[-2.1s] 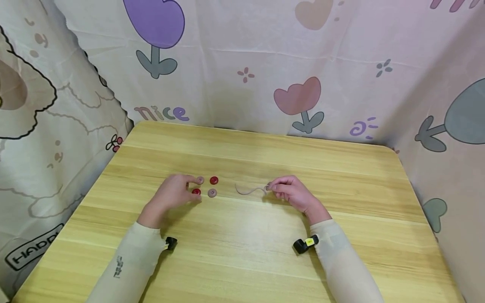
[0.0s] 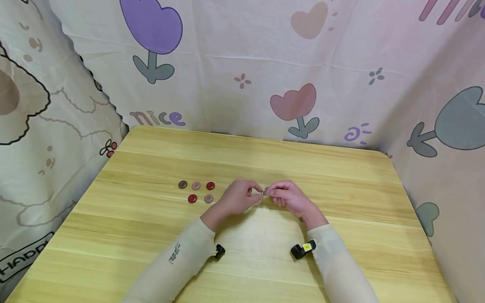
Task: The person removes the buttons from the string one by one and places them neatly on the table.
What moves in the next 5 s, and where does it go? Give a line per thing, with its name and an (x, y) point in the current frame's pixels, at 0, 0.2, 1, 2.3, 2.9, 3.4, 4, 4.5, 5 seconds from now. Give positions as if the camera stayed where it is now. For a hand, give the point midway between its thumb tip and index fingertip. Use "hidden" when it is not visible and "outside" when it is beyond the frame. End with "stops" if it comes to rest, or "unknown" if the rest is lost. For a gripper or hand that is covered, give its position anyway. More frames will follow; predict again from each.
thin pale string: (259, 199) (259, 200) (259, 198) (259, 198) (263, 194) (258, 192) (255, 191) (250, 189) (246, 187)
pale pink button: (264, 192) (265, 192) (265, 191) (264, 192) (257, 191) (251, 188) (242, 187) (234, 185) (224, 183)
left hand: (259, 197) (259, 197) (254, 188) (262, 196) (255, 194) (249, 192) (240, 189) (231, 187) (221, 186)

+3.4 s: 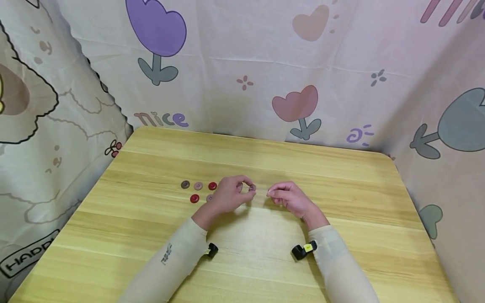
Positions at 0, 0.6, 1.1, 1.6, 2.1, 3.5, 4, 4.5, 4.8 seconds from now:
thin pale string: (260, 192) (256, 191) (252, 189) (248, 187) (243, 185) (235, 185) (232, 184) (268, 204) (267, 204)
pale pink button: (252, 188) (244, 187) (236, 185) (226, 183) (217, 180) (198, 178) (191, 176) (186, 184) (185, 190)
left hand: (250, 192) (241, 189) (232, 187) (223, 186) (213, 183) (193, 178) (186, 177) (181, 185) (179, 193)

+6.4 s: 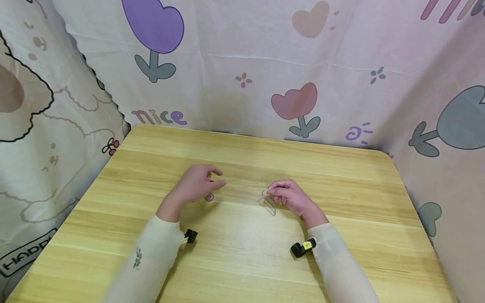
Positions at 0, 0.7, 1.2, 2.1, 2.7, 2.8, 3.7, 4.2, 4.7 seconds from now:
left hand: (219, 180) (257, 194) (258, 194) (251, 188) (251, 188) (252, 189) (253, 194) (263, 192) unknown

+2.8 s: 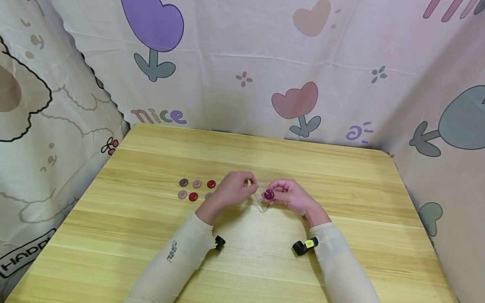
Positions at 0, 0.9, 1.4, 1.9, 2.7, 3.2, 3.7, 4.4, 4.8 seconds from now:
thin pale string: (259, 203) (261, 206) (264, 208) (263, 208) (264, 208) (262, 202) (256, 190) (251, 184) (246, 179)
dark red button: (268, 194) (271, 187) (270, 189) (269, 188) (266, 189) (256, 185) (245, 182) (230, 176) (220, 174)
left hand: (252, 189) (254, 194) (264, 192) unknown

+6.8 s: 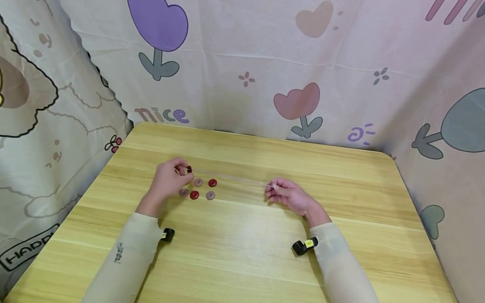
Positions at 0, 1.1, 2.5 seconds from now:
thin pale string: (231, 178) (260, 188) (260, 188)
dark red button: (189, 169) (171, 186) (207, 206)
left hand: (183, 172) (165, 190) (200, 210)

